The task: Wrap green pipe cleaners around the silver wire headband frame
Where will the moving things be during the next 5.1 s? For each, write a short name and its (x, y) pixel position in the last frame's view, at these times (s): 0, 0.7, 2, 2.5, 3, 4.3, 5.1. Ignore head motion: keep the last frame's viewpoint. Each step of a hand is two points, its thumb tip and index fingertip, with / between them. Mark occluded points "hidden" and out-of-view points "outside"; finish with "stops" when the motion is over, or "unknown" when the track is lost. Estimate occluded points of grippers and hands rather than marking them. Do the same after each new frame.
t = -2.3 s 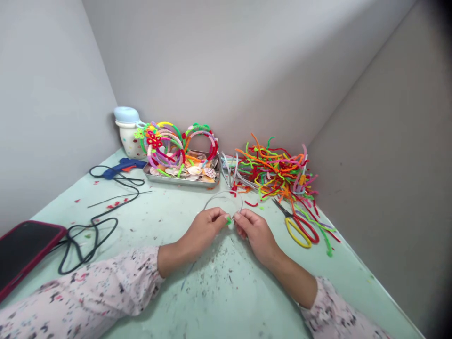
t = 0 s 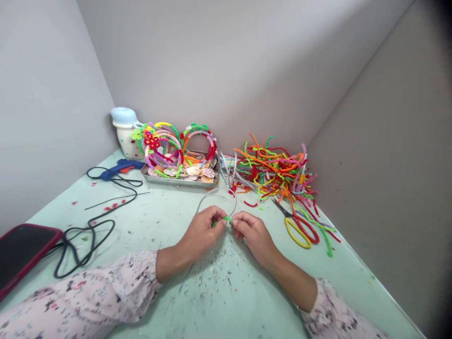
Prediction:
right hand: (234, 221)/(234, 228) (231, 221)/(231, 227) (232, 220)/(231, 224) (233, 219)/(231, 223) (235, 218)/(233, 223) (233, 219)/(231, 224) (237, 215)/(239, 217)

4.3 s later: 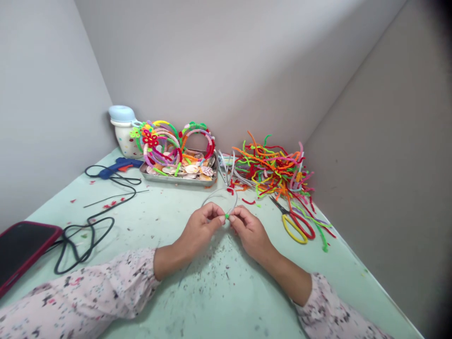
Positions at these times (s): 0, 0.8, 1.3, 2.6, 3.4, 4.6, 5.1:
right hand: (231, 216)/(229, 221) (235, 212)/(236, 214) (231, 213)/(229, 220) (231, 216)/(231, 222) stops

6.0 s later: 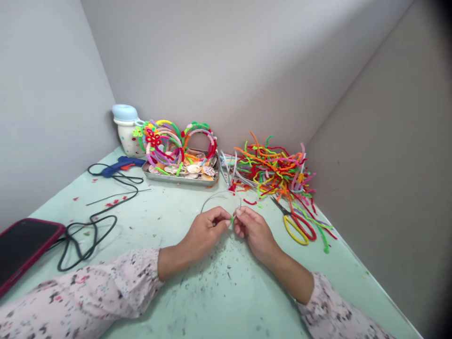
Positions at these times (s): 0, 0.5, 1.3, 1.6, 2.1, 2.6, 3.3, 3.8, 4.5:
left hand: (229, 223)/(233, 227) (227, 222)/(232, 222) (227, 221)/(231, 222) (226, 221)/(231, 222) (227, 220)/(229, 220) (228, 219)/(229, 220) (230, 217)/(230, 220) (231, 218)/(231, 221) (229, 216)/(228, 217)
right hand: (237, 211)/(236, 220) (236, 213)/(235, 221) (235, 220)/(234, 224) (235, 218)/(233, 223) (235, 217)/(233, 223) stops

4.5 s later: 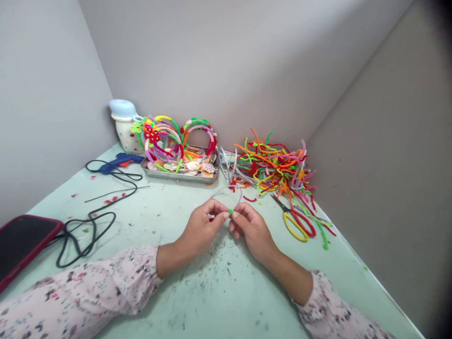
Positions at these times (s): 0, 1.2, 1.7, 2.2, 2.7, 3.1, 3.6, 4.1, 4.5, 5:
silver wire headband with red and green wrapping: (230, 212) (231, 213) (233, 213) (236, 215) (237, 221) (236, 229) stops
left hand: (229, 213)/(228, 214) (228, 217)/(230, 218) (225, 217)/(229, 219) (228, 221)/(230, 222) (208, 191)/(211, 186) (209, 193)/(212, 192) (209, 195)/(211, 193) (219, 189)/(220, 188) (254, 193)/(257, 193) (255, 183)/(256, 181)
right hand: (233, 212)/(234, 215) (235, 209)/(233, 219) (241, 205)/(239, 213) (242, 203)/(238, 209) (240, 208)/(235, 213) (236, 210)/(232, 212) (240, 208)/(237, 210) (278, 188)/(274, 190) (258, 170)/(252, 167) (265, 160)/(260, 157)

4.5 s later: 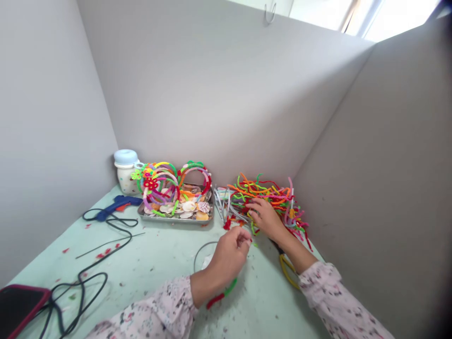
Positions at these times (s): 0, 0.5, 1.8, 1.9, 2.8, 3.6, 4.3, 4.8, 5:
lime green pipe cleaner: hidden hidden hidden hidden (281, 209) (229, 235) (223, 277) stops
tangled bunch of colorful pipe cleaners: (267, 200) (267, 200) (271, 197) (274, 188) (279, 187) (268, 204) stops
left hand: (248, 242)/(251, 241) (249, 230)/(249, 227) (255, 214)/(257, 212) (258, 218)/(261, 215) (279, 223)/(283, 224) (233, 221)/(229, 217) (227, 259)/(224, 254) (226, 253)/(231, 252) (226, 249)/(233, 256)
right hand: (251, 211)/(245, 207) (257, 202)/(252, 198) (276, 200)/(275, 194) (278, 196)/(279, 191) (285, 193)/(285, 188) (276, 208)/(274, 204) (245, 246)/(244, 241) (247, 243)/(246, 243) (245, 249)/(243, 249)

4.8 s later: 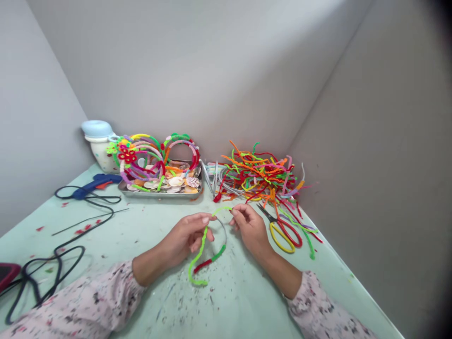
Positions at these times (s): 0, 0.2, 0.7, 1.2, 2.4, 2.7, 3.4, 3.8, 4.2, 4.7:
lime green pipe cleaner: (203, 242) (205, 243) (208, 250) (200, 255) (191, 265) (192, 266) (193, 267) (187, 270) (193, 268) (194, 268)
left hand: (211, 219)/(217, 220) (210, 216)/(219, 223) (210, 218)/(217, 225) (217, 229)/(219, 232) (214, 226)/(215, 234) (215, 227)/(212, 235) (216, 232)/(215, 236) (217, 234)/(215, 238) (216, 229)/(215, 232) (215, 229)/(214, 230)
right hand: (235, 211)/(233, 211) (231, 216)/(230, 216) (222, 222)/(222, 226) (227, 214)/(227, 216) (222, 228)/(219, 228) (218, 231)/(221, 236) (218, 234)/(214, 234) (218, 235)/(216, 235) (220, 230)/(222, 231) (218, 227)/(224, 243)

